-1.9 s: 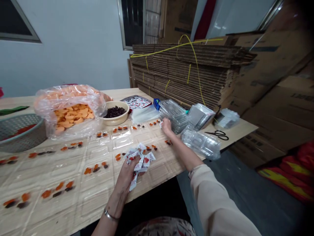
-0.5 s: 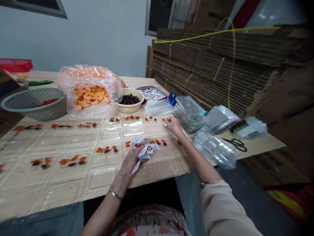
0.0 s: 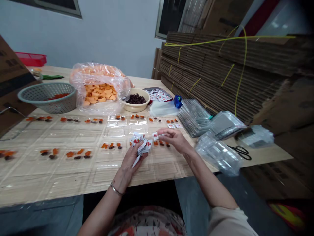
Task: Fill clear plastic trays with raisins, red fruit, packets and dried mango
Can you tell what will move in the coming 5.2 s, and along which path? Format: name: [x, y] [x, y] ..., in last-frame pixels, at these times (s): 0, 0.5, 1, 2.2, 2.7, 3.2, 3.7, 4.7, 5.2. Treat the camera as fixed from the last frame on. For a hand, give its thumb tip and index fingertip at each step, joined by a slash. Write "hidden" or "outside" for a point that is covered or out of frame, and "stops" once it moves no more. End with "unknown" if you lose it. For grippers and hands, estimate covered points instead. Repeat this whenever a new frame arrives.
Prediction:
bunch of white and red packets: [141, 147] [138, 148] [145, 151] [140, 153] [135, 152] [133, 156] [132, 152] [125, 152] [123, 157]
small white and red packet: [156, 136] [159, 123] [160, 126] stops
small white and red packet: hidden hidden hidden hidden [133, 141] [141, 120] hidden hidden hidden
small white and red packet: hidden hidden hidden hidden hidden hidden hidden [121, 136] [135, 121]
left hand: [144, 141]/[145, 138] [140, 143]/[141, 140] [150, 145]/[150, 146] [144, 146]/[144, 148] [138, 146]/[138, 145] [135, 148]/[137, 144] [135, 145]/[136, 141] [127, 145]/[131, 142] [125, 149]/[130, 143]
right hand: [159, 136]/[158, 132] [160, 125]/[159, 125] [140, 137]/[141, 138] [133, 141]/[137, 144] [138, 140]/[138, 141] [143, 118]/[143, 119] [131, 131]/[130, 130] [119, 133]/[125, 136] [135, 118]/[136, 120]

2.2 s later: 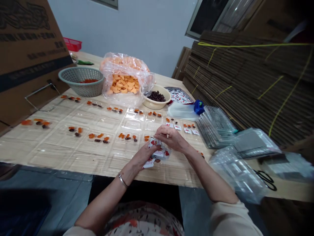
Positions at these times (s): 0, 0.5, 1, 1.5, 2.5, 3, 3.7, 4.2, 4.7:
bunch of white and red packets: [157, 151] [153, 149] [150, 152] [150, 147] [143, 146] [141, 150] [140, 150] [130, 141] [123, 142]
small white and red packet: hidden [154, 137] [160, 118] hidden hidden hidden hidden [157, 121] [157, 121]
small white and red packet: hidden hidden hidden hidden [142, 129] [153, 117] [148, 118] stops
small white and red packet: hidden hidden hidden hidden hidden hidden hidden [136, 137] [139, 116]
left hand: [163, 145]/[161, 146] [158, 143]/[156, 141] [154, 145]/[155, 140] [154, 142]/[154, 137] [147, 140]/[150, 137] [144, 143]/[148, 138] [141, 142]/[146, 136] [131, 135]/[131, 129] [124, 136]/[124, 131]
right hand: [154, 137]/[156, 141] [157, 137]/[157, 138] [162, 115]/[161, 117] [152, 126]/[149, 126] [142, 126]/[145, 130] [154, 114]/[154, 117] [148, 119]/[147, 120] [137, 134]/[139, 132] [139, 113]/[141, 114]

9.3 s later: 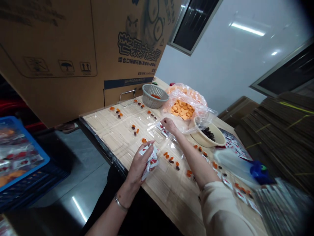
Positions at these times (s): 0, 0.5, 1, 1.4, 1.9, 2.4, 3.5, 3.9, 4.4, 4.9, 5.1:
bunch of white and red packets: [150, 157] [145, 154] [146, 148] [130, 143] [129, 143] [130, 144] [134, 146] [132, 143] [141, 147] [136, 141] [127, 139]
small white and red packet: hidden hidden [156, 148] [152, 119] stops
small white and red packet: hidden hidden hidden hidden hidden hidden hidden hidden [143, 141] [142, 134] [146, 118]
left hand: [154, 145]/[153, 142] [145, 141]/[144, 138] [145, 138]/[143, 136] [133, 135]/[132, 132] [132, 136]/[131, 133] [133, 136]/[132, 133] [136, 137]/[135, 135] [133, 132]/[133, 130] [139, 134]/[139, 133] [137, 130]/[135, 130] [130, 131]/[127, 129]
right hand: [162, 121]/[162, 124] [150, 147]/[152, 145] [156, 141]/[156, 138] [156, 116]/[154, 115] [151, 119]/[151, 118] [152, 120]/[150, 122] [148, 125]/[147, 126] [144, 130]/[145, 135] [143, 144]/[147, 142] [145, 131]/[147, 133] [148, 115]/[151, 118]

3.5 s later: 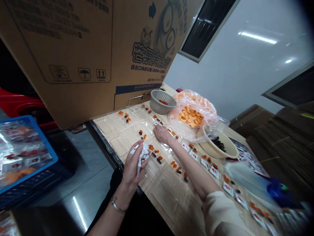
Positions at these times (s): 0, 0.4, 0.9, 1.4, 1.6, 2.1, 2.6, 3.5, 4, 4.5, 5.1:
bunch of white and red packets: [142, 154] [140, 150] [149, 155] [144, 148] [136, 146] [123, 153] [120, 150] [108, 147] [109, 147] [109, 148] [110, 149]
small white and red packet: hidden hidden [152, 149] [150, 142] [155, 125] [152, 118] stops
small white and red packet: hidden hidden hidden hidden hidden hidden hidden hidden hidden [112, 140] [140, 106]
left hand: [145, 145]/[143, 141] [142, 139]/[142, 137] [149, 142]/[147, 140] [146, 138]/[144, 137] [140, 138]/[136, 135] [126, 144]/[123, 139] [116, 143]/[118, 141] [105, 139]/[106, 138] [103, 142]/[104, 137] unknown
right hand: [155, 131]/[154, 132] [153, 137]/[153, 142] [153, 153]/[156, 150] [154, 139]/[155, 141] [157, 122]/[159, 125] [153, 115]/[153, 116] [124, 173]/[117, 161] [144, 110]/[145, 111] [113, 138]/[115, 138] [110, 139]/[116, 139] [140, 103]/[140, 105]

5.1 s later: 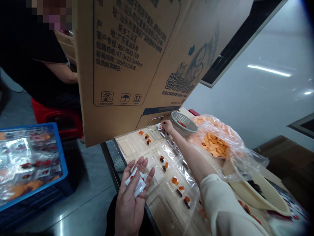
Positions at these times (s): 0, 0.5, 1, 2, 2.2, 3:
small white and red packet: hidden hidden [145, 172] [133, 138] stops
small white and red packet: hidden hidden [137, 188] [124, 181] [130, 183] [141, 141]
left hand: [138, 171]/[133, 163] [131, 169]/[128, 159] [130, 174]/[128, 161] [116, 169]/[117, 160] [121, 170]/[124, 159] [128, 165]/[127, 154]
right hand: [161, 124]/[161, 125] [148, 142]/[148, 144] [147, 169]/[147, 163] [136, 149]/[136, 152] [128, 187]/[128, 178] [138, 142]/[137, 139]

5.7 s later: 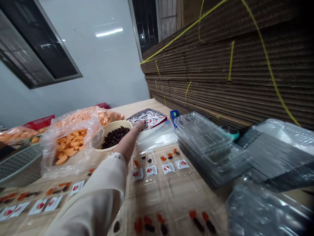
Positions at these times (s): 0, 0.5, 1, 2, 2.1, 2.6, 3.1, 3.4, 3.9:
bunch of white and red packets: [143, 123] [141, 121] [137, 138] outside hidden hidden hidden outside outside
left hand: [147, 127]/[145, 125] [145, 115]/[143, 114] [141, 130]/[141, 132] outside outside outside outside outside outside

